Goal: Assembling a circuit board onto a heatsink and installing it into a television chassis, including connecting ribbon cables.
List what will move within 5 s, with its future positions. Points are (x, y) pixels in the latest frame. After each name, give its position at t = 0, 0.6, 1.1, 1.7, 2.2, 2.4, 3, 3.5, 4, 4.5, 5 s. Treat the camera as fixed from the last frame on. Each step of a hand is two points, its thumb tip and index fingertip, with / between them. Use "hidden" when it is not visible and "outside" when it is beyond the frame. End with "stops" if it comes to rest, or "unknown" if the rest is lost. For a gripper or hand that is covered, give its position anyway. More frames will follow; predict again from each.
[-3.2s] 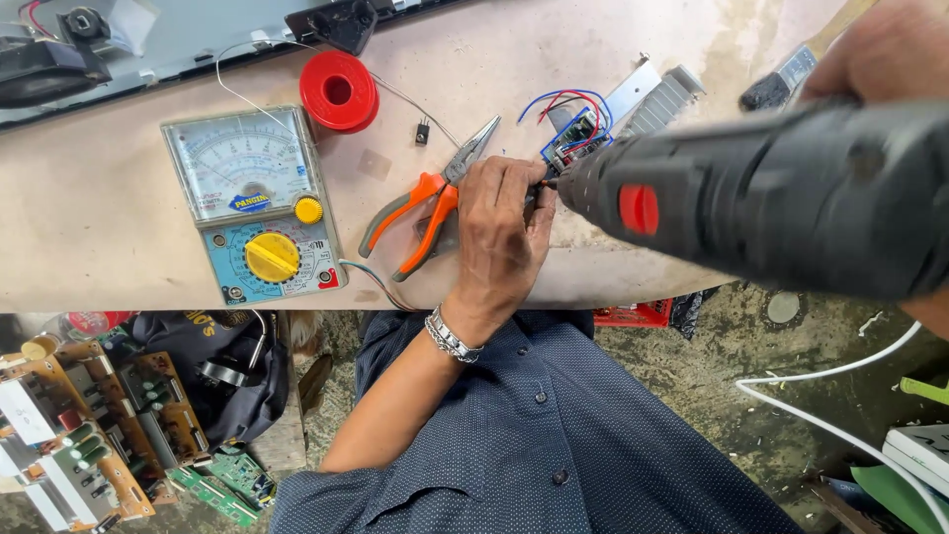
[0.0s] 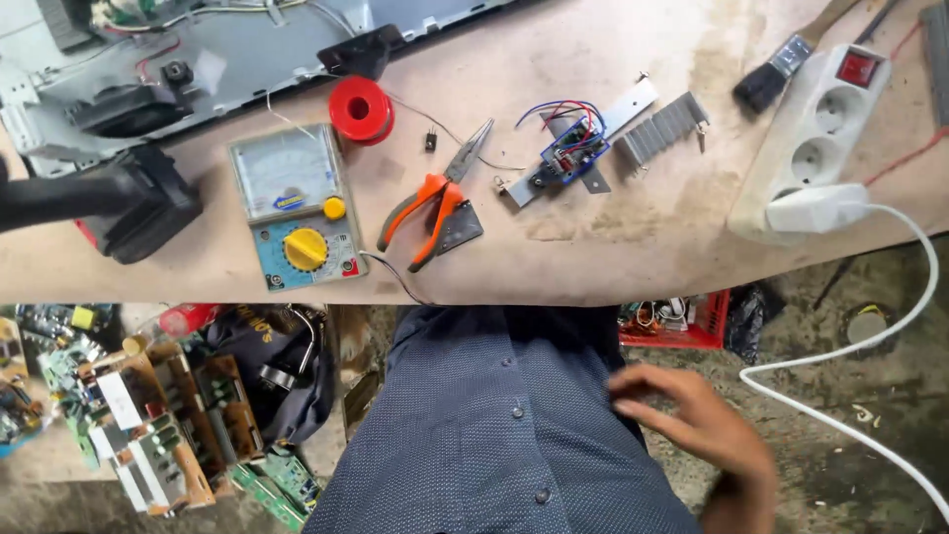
small blue circuit board on metal heatsink bar: (575, 150) (576, 165) (571, 128) (556, 89) (550, 89) (527, 95) (511, 100) (484, 101) (478, 98) (482, 98) (476, 123)
right hand: (634, 411)/(624, 392) (591, 193)/(552, 137) (578, 159)/(552, 107) (561, 121)/(547, 59) (550, 122)/(533, 55) (530, 129)/(504, 59) (561, 41)/(504, 27) (562, 67)/(518, 19) (541, 97)/(518, 49) (538, 116)/(530, 83) (556, 91)/(550, 32)

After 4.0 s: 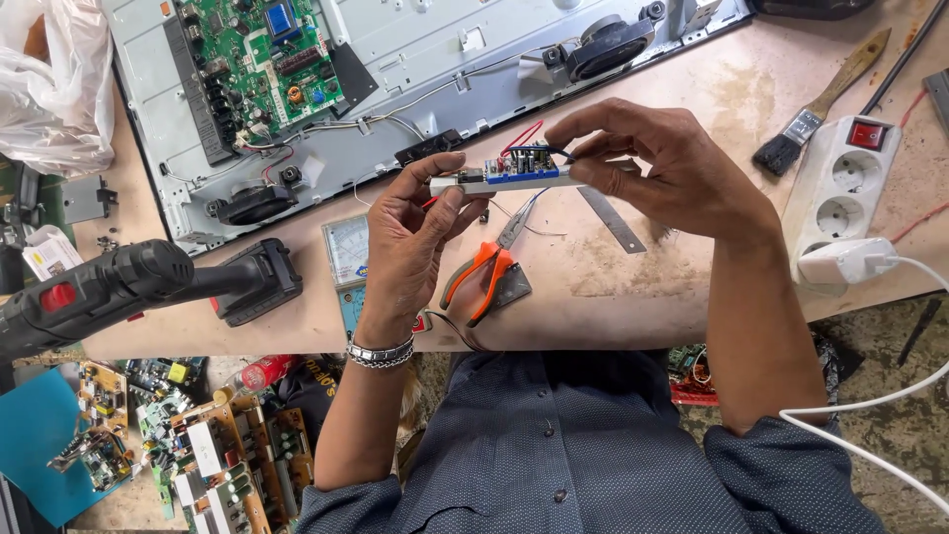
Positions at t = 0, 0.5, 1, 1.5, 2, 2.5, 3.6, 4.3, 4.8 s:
small blue circuit board on metal heatsink bar: (522, 169) (526, 169) (521, 190) (491, 143) (470, 87) (435, 76) (382, 15) outside outside
left hand: (459, 192)/(460, 160) (462, 193)/(463, 159) (462, 226)/(453, 187) (486, 225)/(469, 212) (429, 177)/(373, 115) (351, 49)/(355, 40) outside outside outside
right hand: (575, 169)/(555, 136) (573, 184)/(566, 160) (587, 164)/(579, 124) (489, 209)/(490, 151) (471, 139)/(471, 82) (429, 100)/(437, 65) (368, 14)/outside (335, 21)/outside (350, 48)/outside

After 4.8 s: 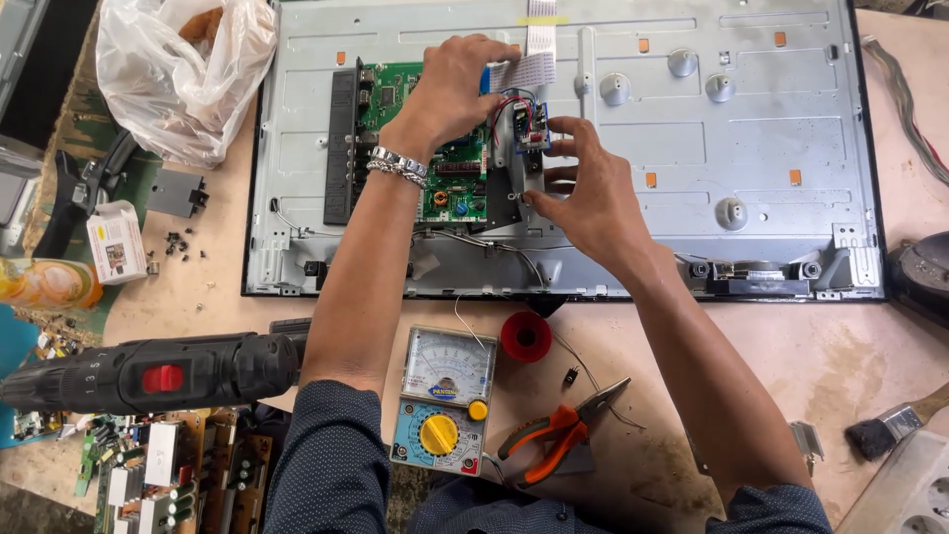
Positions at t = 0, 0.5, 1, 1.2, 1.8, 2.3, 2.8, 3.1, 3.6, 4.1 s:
small blue circuit board on metal heatsink bar: (529, 129) (524, 127) (527, 115) (527, 115) (536, 126) (579, 188) (528, 112) stops
left hand: (503, 103)/(515, 53) (480, 92)/(490, 53) (502, 99)/(515, 57) (506, 94)/(518, 52) (507, 89)/(519, 44) (496, 109)/(516, 73) (498, 107)/(511, 74) (496, 105)/(511, 59) (499, 97)/(509, 65) (494, 99)/(506, 75)
right hand: (527, 200)/(547, 130) (525, 198)/(527, 147) (525, 185)/(528, 144) (525, 187)/(529, 138) (530, 174)/(560, 133) (595, 238)/(609, 201) (524, 159)/(541, 129) (511, 159)/(527, 130) (587, 131)/(547, 78) (567, 115)/(546, 77)

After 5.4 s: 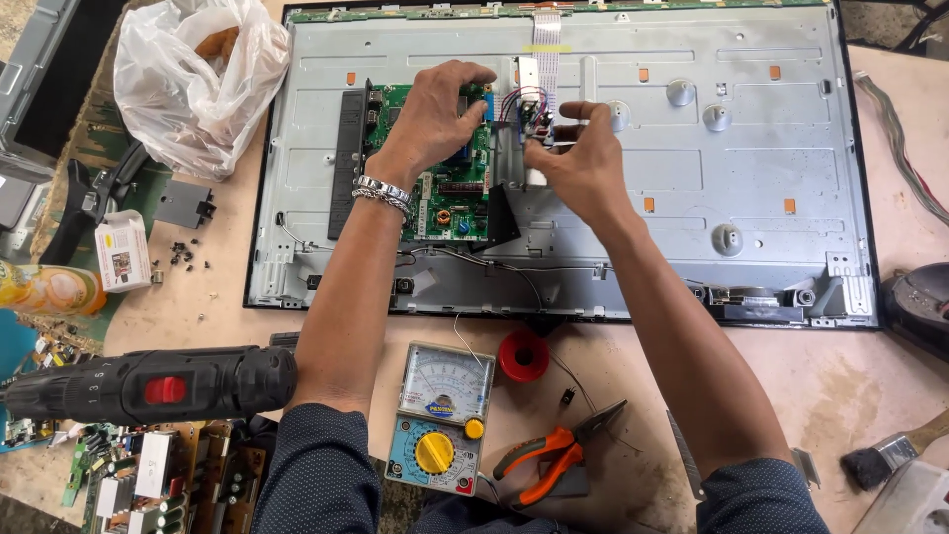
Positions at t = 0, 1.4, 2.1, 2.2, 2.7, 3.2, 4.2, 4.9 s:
small blue circuit board on metal heatsink bar: (534, 122) (651, 109) stops
white ribbon cable with blue end: (546, 77) (531, 96) (527, 109) (526, 109) (524, 107) (523, 106) (513, 103) (512, 105)
left hand: (485, 107)/(493, 75) (478, 99)/(473, 99) (468, 107)/(483, 103) stops
right hand: (530, 144)/(565, 112) (526, 108)/(508, 88) (521, 124)/(505, 108) (520, 123)/(505, 106) (520, 121)/(502, 106) (516, 121)/(504, 95) (496, 124)/(494, 74) (489, 121)/(497, 75)

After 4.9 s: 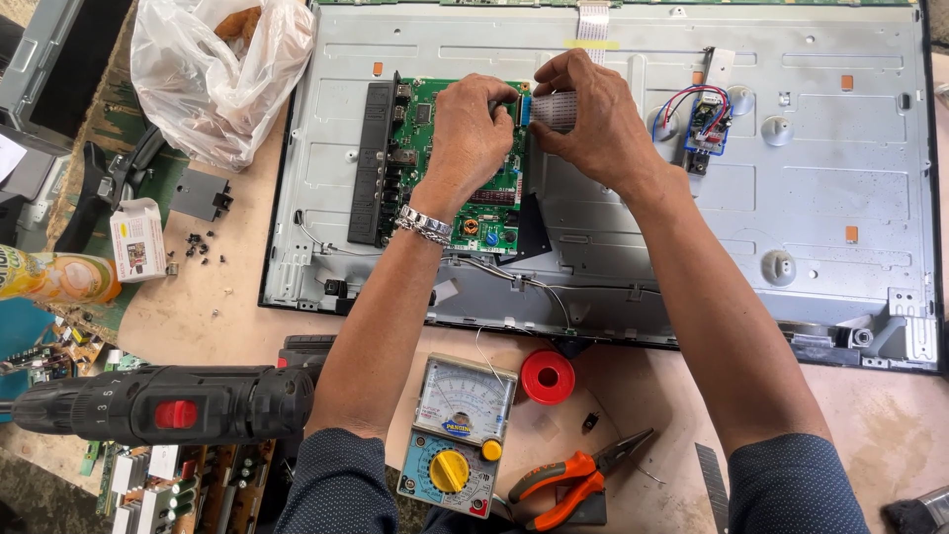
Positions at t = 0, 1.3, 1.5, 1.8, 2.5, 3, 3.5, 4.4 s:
right hand: (529, 127)/(542, 77) (539, 89)/(560, 93) (538, 92)/(559, 99) (532, 95)/(545, 105) (532, 95)/(548, 98) (531, 129)/(532, 89) (528, 124)/(529, 96) (536, 105)/(547, 79)

